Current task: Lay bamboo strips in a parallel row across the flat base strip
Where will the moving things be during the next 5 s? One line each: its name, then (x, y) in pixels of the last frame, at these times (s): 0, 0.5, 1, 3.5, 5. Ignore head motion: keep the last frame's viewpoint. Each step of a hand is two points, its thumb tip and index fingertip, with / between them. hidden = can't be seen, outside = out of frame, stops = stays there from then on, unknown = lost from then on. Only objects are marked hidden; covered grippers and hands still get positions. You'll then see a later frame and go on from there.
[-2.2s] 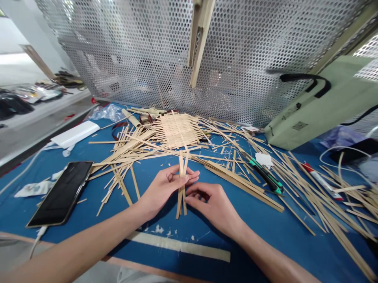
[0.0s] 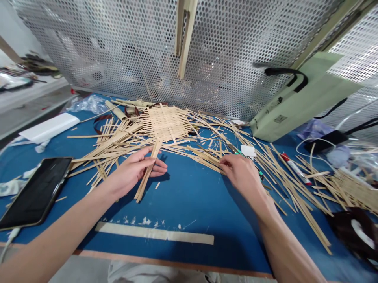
small bunch of bamboo strips: (148, 171) (175, 158) hidden (88, 166) (98, 177)
large bundle of bamboo strips: (224, 167) (225, 164) (219, 161) (242, 167) (254, 158)
left hand: (158, 160)/(161, 154) (184, 149)/(185, 143) unknown
right hand: (224, 163)/(222, 166) (212, 159)/(212, 164) (206, 154)/(205, 144) (231, 154)/(228, 162) (229, 151)/(238, 171)

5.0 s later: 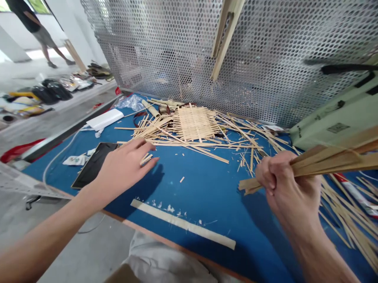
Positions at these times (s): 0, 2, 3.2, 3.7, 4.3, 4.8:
small bunch of bamboo strips: (135, 164) (127, 177) stops
large bundle of bamboo strips: (301, 167) (230, 152) (81, 142) (39, 168) (106, 142) (184, 135)
single bamboo strip: hidden hidden (183, 167) (113, 171) (126, 170) hidden
left hand: (156, 158)/(153, 154) (254, 174)/(244, 172) (101, 145)/(107, 146) (65, 168)/(68, 166) (120, 141)/(122, 140) (198, 144)/(195, 149)
right hand: (268, 156)/(275, 179) (202, 183)/(201, 179) (210, 135)/(215, 139) (144, 152)/(147, 147) (164, 158)/(158, 152) (201, 137)/(194, 126)

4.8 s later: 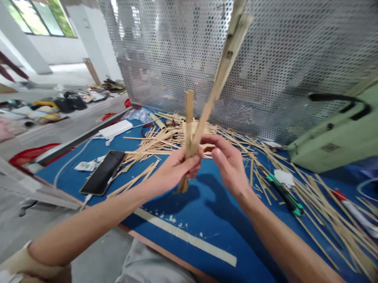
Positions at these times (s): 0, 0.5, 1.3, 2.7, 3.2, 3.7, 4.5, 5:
large bundle of bamboo strips: (190, 148) (213, 158) (212, 159) (212, 158) (214, 156) (210, 162) (98, 107) (35, 129)
few thin bamboo strips: hidden hidden hidden hidden hidden (225, 151) (220, 166) (136, 178)
left hand: (203, 156)/(200, 161) (221, 182)/(214, 183) (220, 173)/(210, 183) (216, 175)/(209, 185) (217, 176)/(212, 184) (216, 170)/(212, 181) (117, 118)/(125, 126) (65, 143)/(75, 150)
right hand: (205, 150)/(200, 141) (204, 168)/(197, 161) (224, 157)/(221, 149) (221, 160)/(222, 159) (219, 160)/(222, 162) (220, 157)/(221, 152) (256, 138)/(265, 131) (152, 155)/(156, 153)

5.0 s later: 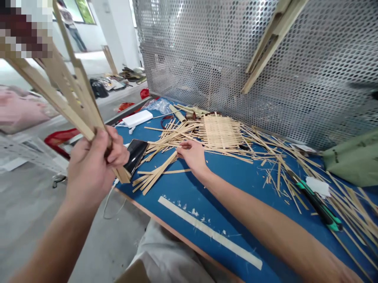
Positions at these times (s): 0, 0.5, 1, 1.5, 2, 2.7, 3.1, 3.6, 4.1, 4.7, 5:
large bundle of bamboo strips: (86, 114) (238, 149) (257, 166) (244, 166) (242, 167) (246, 169) (247, 169) (245, 168) stops
small handful of bamboo strips: hidden hidden hidden hidden hidden hidden hidden hidden hidden (255, 168) (266, 169)
left hand: (107, 130)/(118, 138) (250, 166)/(237, 181) (264, 194)/(244, 196) (257, 187)/(237, 193) (255, 181)/(247, 191) (257, 180)/(250, 201) (253, 177)/(254, 202) (255, 174)/(248, 195) (260, 176)/(244, 193) (257, 171)/(244, 188) (263, 174)/(245, 188)
right hand: (174, 147)/(178, 146) (271, 172)/(247, 137) (247, 182)/(244, 170) (262, 168)/(267, 150) (268, 165)/(289, 161) (267, 164)/(267, 153) (266, 163)/(266, 151) (267, 167)/(280, 173) (257, 159)/(260, 160) (262, 155)/(264, 158) (294, 144)/(272, 157)

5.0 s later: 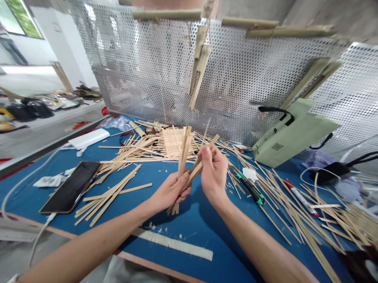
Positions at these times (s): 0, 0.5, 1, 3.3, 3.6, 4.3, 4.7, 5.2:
large bundle of bamboo strips: (182, 169) (181, 167) (180, 165) (197, 167) (198, 163) (189, 168) (183, 168) (181, 196)
small handful of bamboo strips: (198, 167) (260, 160) (199, 155) (115, 193) stops
pair of bamboo strips: hidden hidden hidden hidden hidden (199, 156) (201, 167) (218, 185)
left hand: (193, 171)/(188, 187) (193, 170)/(186, 183) (185, 170)/(183, 175) (190, 186)/(185, 200) (199, 187)/(197, 191) (194, 174)/(194, 183) (192, 170)/(193, 174) (192, 180)/(191, 191)
right hand: (206, 144)/(200, 156) (320, 100)/(295, 132) (180, 162)/(181, 152) (172, 177)/(167, 164) (181, 167)/(178, 167) (187, 158)/(186, 154) (191, 155)/(189, 150) (204, 159)/(204, 163)

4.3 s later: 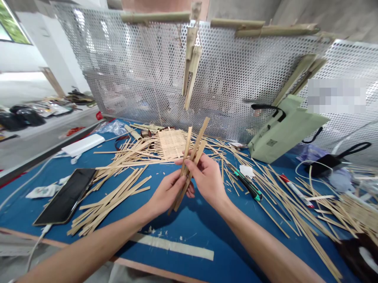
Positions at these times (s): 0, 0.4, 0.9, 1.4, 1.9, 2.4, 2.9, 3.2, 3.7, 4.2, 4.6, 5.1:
large bundle of bamboo strips: (186, 169) (180, 170) (179, 199) (179, 209) (175, 205) (176, 203) stops
pair of bamboo strips: (195, 157) (197, 167) (215, 185) (204, 199) (207, 195) (211, 202) (208, 203) (208, 205) (190, 195) stops
left hand: (191, 175)/(192, 184) (188, 172)/(190, 175) (189, 181)/(189, 192) (182, 207)/(183, 195) (170, 206)/(175, 195) (173, 253)/(187, 230) (175, 250)/(188, 228) (173, 256)/(187, 222) (169, 252)/(185, 227) (170, 250)/(185, 225) (170, 247)/(181, 226) (170, 247)/(181, 225)
right hand: (183, 160)/(182, 156) (187, 157)/(185, 152) (200, 160)/(201, 163) (179, 181)/(186, 182) (187, 177)/(187, 178) (195, 179)/(195, 180) (194, 181)/(193, 183) (190, 185)/(191, 187) (183, 208)/(180, 198) (180, 211)/(186, 206) (181, 212)/(186, 203) (178, 210)/(177, 192)

